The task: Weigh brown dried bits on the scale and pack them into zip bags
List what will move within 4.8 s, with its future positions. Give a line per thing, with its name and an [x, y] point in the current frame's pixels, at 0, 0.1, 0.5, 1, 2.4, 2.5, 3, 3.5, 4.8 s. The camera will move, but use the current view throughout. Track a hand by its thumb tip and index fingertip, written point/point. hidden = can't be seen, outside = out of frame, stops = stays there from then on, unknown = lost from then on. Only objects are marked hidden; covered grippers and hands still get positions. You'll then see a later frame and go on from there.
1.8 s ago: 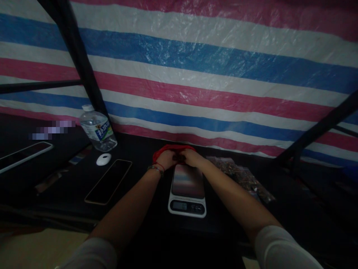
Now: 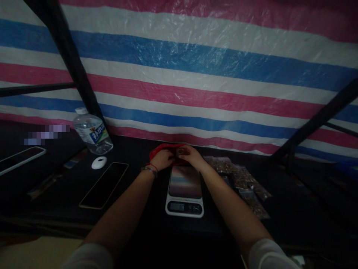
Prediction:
small clear plastic cup: [183, 152] [186, 153] [191, 159] [191, 162] [189, 165] [189, 165] [190, 165] [191, 166] [191, 170]
left hand: [174, 160]/[175, 160] [175, 162]/[175, 163] [172, 162]/[174, 162] [170, 160]/[174, 161] [181, 158]/[184, 156] [185, 162]/[188, 160] [186, 163]/[192, 160] [170, 155]/[176, 153] unknown
right hand: [179, 157]/[178, 149] [182, 157]/[182, 149] [187, 162]/[188, 154] [189, 167]/[189, 158] [186, 170]/[185, 161] [186, 170]/[185, 161] [186, 169]/[186, 161] [188, 171]/[187, 162] [188, 176]/[187, 161]

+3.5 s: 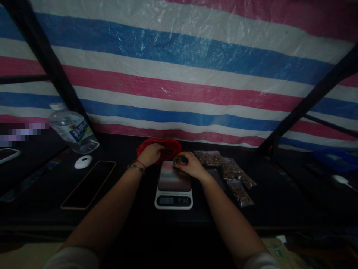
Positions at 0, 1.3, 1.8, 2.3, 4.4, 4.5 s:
right hand: [177, 166]/[176, 157] [177, 171]/[176, 157] [180, 161]/[180, 154] [191, 150]/[178, 152] [186, 153]/[177, 154] [187, 153]/[177, 154]

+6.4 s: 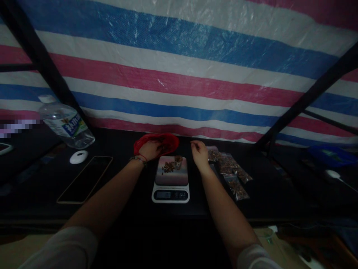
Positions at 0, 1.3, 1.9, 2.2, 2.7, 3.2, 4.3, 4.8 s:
small clear zip bag: hidden [193, 139] [197, 143] [197, 143] [196, 142] [193, 141] [167, 148] [165, 146]
left hand: [163, 148]/[164, 146] [155, 167]/[155, 168] [178, 167]/[174, 169] [181, 170]/[176, 170] [181, 168]/[177, 169] [170, 138]/[170, 127] [171, 153]/[171, 154] [172, 154]/[172, 155]
right hand: [194, 143]/[191, 142] [195, 142]/[193, 141] [198, 145]/[197, 145] [198, 146]/[196, 144] [197, 146]/[195, 144] [195, 146]/[196, 139] [170, 157]/[169, 150] [173, 154]/[169, 155]

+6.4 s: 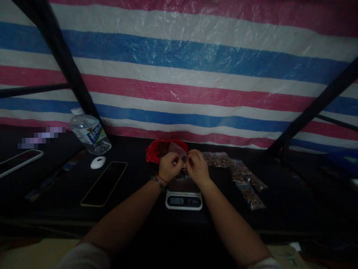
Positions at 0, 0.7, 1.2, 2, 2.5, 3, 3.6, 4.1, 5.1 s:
small clear plastic cup: [190, 166] [190, 166] [190, 166] [193, 159] [191, 159] [190, 161] [191, 161] [200, 159] [199, 160]
small clear zip bag: [178, 152] [181, 162] [177, 156] [176, 158] [181, 160] [183, 161] [180, 160] [166, 148] [171, 152]
left hand: [180, 158]/[179, 163] [185, 171]/[190, 154] [182, 161]/[179, 146] [181, 162]/[180, 153] [188, 169]/[186, 154] [189, 170]/[188, 154] [184, 166]/[184, 154] [172, 150]/[169, 142] [175, 155]/[175, 147]
right hand: [189, 159]/[185, 159] [181, 165]/[181, 160] [194, 153]/[190, 149] [190, 165]/[192, 152] [189, 164]/[192, 154] [189, 165]/[187, 153] [191, 165]/[187, 152] [198, 163]/[198, 155] [176, 173]/[177, 171]

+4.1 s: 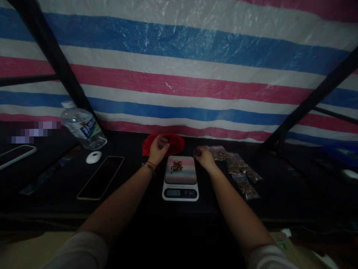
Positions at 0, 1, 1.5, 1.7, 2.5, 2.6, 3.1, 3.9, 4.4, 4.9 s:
small clear zip bag: [162, 142] [167, 146] [170, 147] [172, 148] [173, 151] stops
handful of brown dried bits: [176, 167] [178, 164] [179, 163] [181, 162] [181, 163] [181, 163] [181, 162] [177, 151] hidden hidden
left hand: [168, 144]/[165, 136] [172, 148]/[172, 141] [174, 152]/[174, 141] [175, 153]/[176, 143] [176, 157]/[179, 147] [176, 157]/[179, 148] [177, 158]/[180, 148] [177, 158]/[180, 149] [178, 157]/[180, 149] [177, 155]/[178, 147]
right hand: [196, 157]/[195, 149] [173, 167]/[174, 165] [182, 165]/[180, 157] [184, 169]/[179, 163] [184, 166]/[181, 165] [184, 165]/[180, 165] [183, 164]/[179, 163] [177, 152]/[174, 147] [177, 153]/[174, 152] [187, 166]/[183, 164]

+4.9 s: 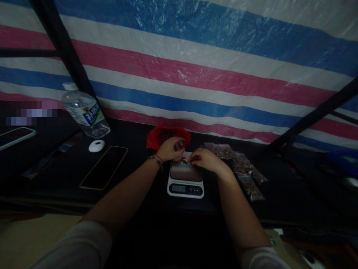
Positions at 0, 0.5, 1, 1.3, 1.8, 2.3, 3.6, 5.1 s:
small clear zip bag: [180, 146] [182, 147] [178, 144] [178, 143] [179, 144] [180, 145] [180, 146] [187, 149]
left hand: [184, 150]/[185, 141] [186, 154]/[189, 144] [183, 148]/[184, 138] [182, 147]/[183, 137] [183, 149]/[185, 140] [183, 149]/[185, 141] [184, 149]/[186, 141] [191, 155]/[193, 139]
right hand: [194, 163]/[189, 160] [191, 151]/[189, 152] [186, 154]/[184, 152] [181, 162]/[179, 161] [185, 161]/[182, 161] [186, 161]/[181, 161] [187, 149]/[184, 149] [186, 153]/[184, 153]

